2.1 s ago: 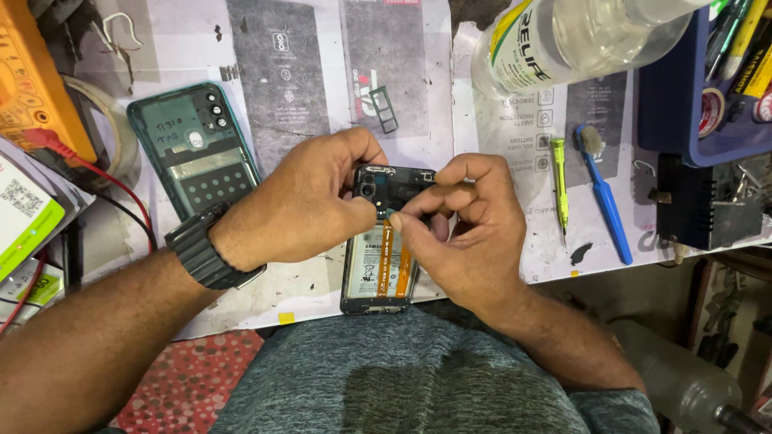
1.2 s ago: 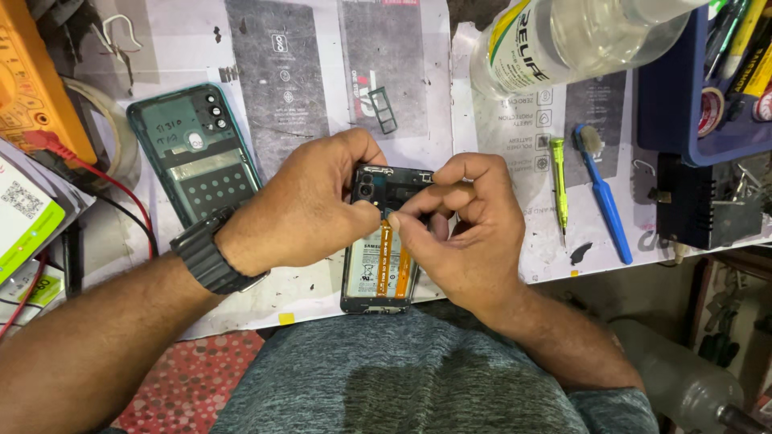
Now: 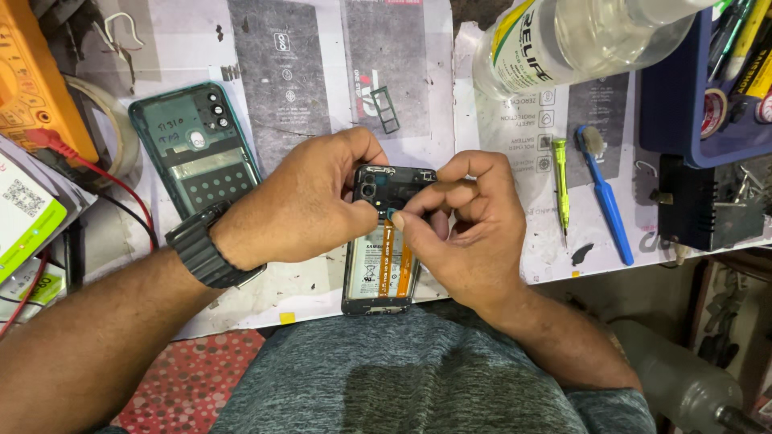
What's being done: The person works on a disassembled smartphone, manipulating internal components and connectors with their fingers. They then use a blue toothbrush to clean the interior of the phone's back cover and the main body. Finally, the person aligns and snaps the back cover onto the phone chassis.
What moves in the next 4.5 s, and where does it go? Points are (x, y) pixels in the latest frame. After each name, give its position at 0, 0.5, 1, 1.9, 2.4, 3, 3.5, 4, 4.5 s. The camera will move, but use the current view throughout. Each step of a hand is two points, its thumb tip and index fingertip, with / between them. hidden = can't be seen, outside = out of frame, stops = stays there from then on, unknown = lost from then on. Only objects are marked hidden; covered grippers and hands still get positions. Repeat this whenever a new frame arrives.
opened smartphone body with exposed battery: (386, 241) (391, 233) (400, 229) (395, 233) (392, 237) (404, 226) (405, 229) (417, 236) (418, 233)
left hand: (369, 212)/(379, 185) (375, 207)/(386, 182) (366, 200)/(392, 176) (371, 203)/(374, 189) (377, 206)/(377, 194) (372, 204)/(403, 168) (380, 215)/(412, 173) (389, 227)/(421, 196) (391, 218)/(415, 196)
right hand: (402, 216)/(443, 176) (421, 216)/(477, 146) (418, 194)/(446, 132) (410, 204)/(440, 143) (405, 209)/(436, 149) (423, 194)/(457, 144) (404, 204)/(431, 144) (422, 213)/(433, 166) (424, 207)/(440, 168)

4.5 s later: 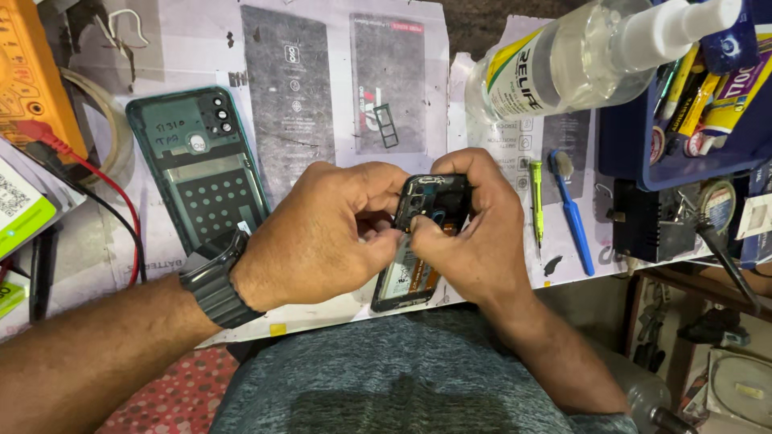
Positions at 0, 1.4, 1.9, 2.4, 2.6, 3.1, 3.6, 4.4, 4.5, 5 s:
opened smartphone body with exposed battery: (417, 244) (397, 243) (400, 238) (398, 239) (396, 240) (396, 240) (394, 239) (382, 239) (387, 238) (389, 221)
left hand: (395, 229)/(417, 209) (378, 210)/(381, 189) (372, 207)/(382, 191) (371, 208)/(377, 191) (374, 208)/(380, 189) (379, 205)/(385, 187) (366, 209)/(385, 189) (369, 204)/(377, 189) (370, 207)/(382, 187) (376, 224)/(406, 192)
right hand: (420, 219)/(436, 183) (408, 246)/(418, 180) (412, 237)/(421, 176) (406, 238)/(416, 176) (404, 239)/(412, 176) (401, 230)/(415, 176) (405, 228)/(415, 175) (398, 219)/(408, 177) (405, 217)/(415, 176) (467, 203)/(494, 156)

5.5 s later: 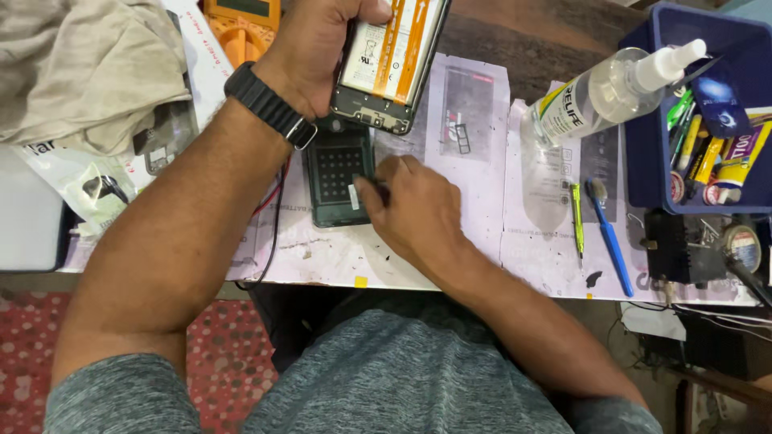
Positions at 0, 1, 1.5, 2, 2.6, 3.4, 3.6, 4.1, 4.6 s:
opened smartphone body with exposed battery: (392, 42) (436, 142) (439, 154) (444, 156) (439, 155) (451, 159) (451, 168) (445, 175) (445, 169)
green phone back cover: (339, 163) (431, 224) stops
blue toothbrush: (609, 236) (591, 226) (470, 197) (505, 166) (511, 104) (527, 113) (523, 118) (514, 124) (519, 121)
left hand: (386, 7)/(400, 7) (429, 90)/(466, 111) (434, 78)/(477, 124) (438, 84)/(485, 127) (434, 122)/(473, 122) (426, 130)/(452, 128) (427, 131)/(454, 123) (433, 142)/(436, 128) (436, 140)/(440, 130)
right hand: (361, 184)/(383, 178) (601, 236)/(611, 241) (498, 217)/(490, 191) (522, 173)/(528, 143) (474, 137)/(496, 106) (470, 151)/(484, 116) (470, 154)/(483, 120) (460, 158)/(473, 124) (464, 152)/(478, 121)

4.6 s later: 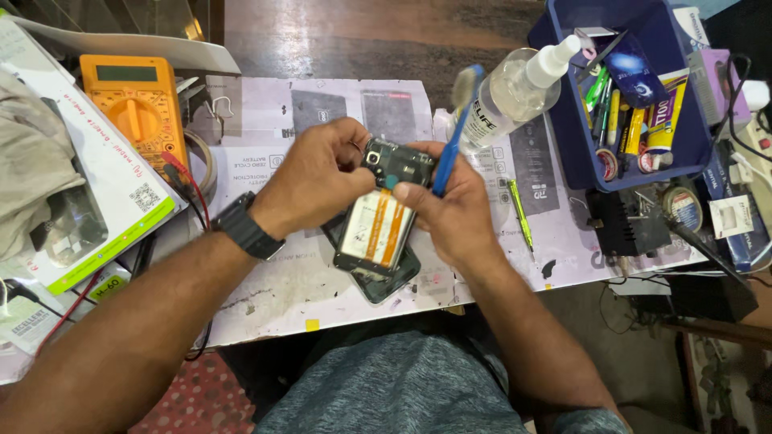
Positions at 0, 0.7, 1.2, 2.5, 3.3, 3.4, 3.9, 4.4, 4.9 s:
opened smartphone body with exposed battery: (382, 207) (384, 186) (387, 181) (310, 123) (296, 187) (298, 185) (322, 140) stops
green phone back cover: (378, 274) (378, 274) (378, 274) (363, 248) (417, 211) (414, 207) (381, 190) (370, 193) (379, 189)
blue toothbrush: (456, 136) (449, 162) (419, 160) (391, 231) (467, 202) (465, 212) (454, 195) (416, 130) (412, 160)
left hand: (369, 178)/(372, 167) (378, 192)/(391, 167) (380, 192)/(385, 175) (302, 106)/(302, 104) (295, 172)/(278, 162) (298, 172)/(275, 158) (343, 133)/(398, 130) (357, 141)/(402, 122) (344, 124)/(415, 147)
right hand: (398, 187)/(408, 150) (454, 191)/(458, 159) (441, 174)/(438, 142) (397, 246)/(405, 236) (452, 212)/(462, 206) (450, 211)/(460, 203) (416, 210)/(428, 184) (455, 171)/(432, 129) (457, 180)/(428, 145)

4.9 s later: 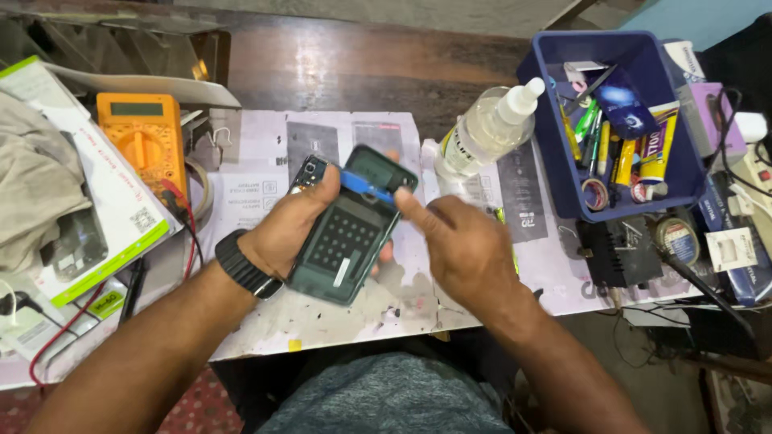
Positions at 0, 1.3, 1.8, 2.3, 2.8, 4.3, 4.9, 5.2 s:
green phone back cover: (352, 225) (341, 215) (339, 214) (346, 212) (352, 224) (347, 220) (344, 215) (346, 209)
blue toothbrush: (388, 198) (341, 273) (369, 266) (417, 189) (411, 187) (410, 244) (376, 276) (387, 274)
left hand: (326, 165)/(395, 185) (321, 168)/(381, 191) (326, 174)/(375, 199) (328, 159)/(381, 192) (340, 165)/(384, 199) (342, 174)/(375, 206) (335, 170)/(376, 194) (325, 161)/(378, 191)
right hand: (434, 216)/(401, 185) (395, 285)/(350, 270) (415, 292)/(376, 268) (443, 222)/(417, 201) (441, 218)/(413, 194) (444, 255)/(407, 251) (430, 265)/(397, 259) (428, 278)/(398, 263)

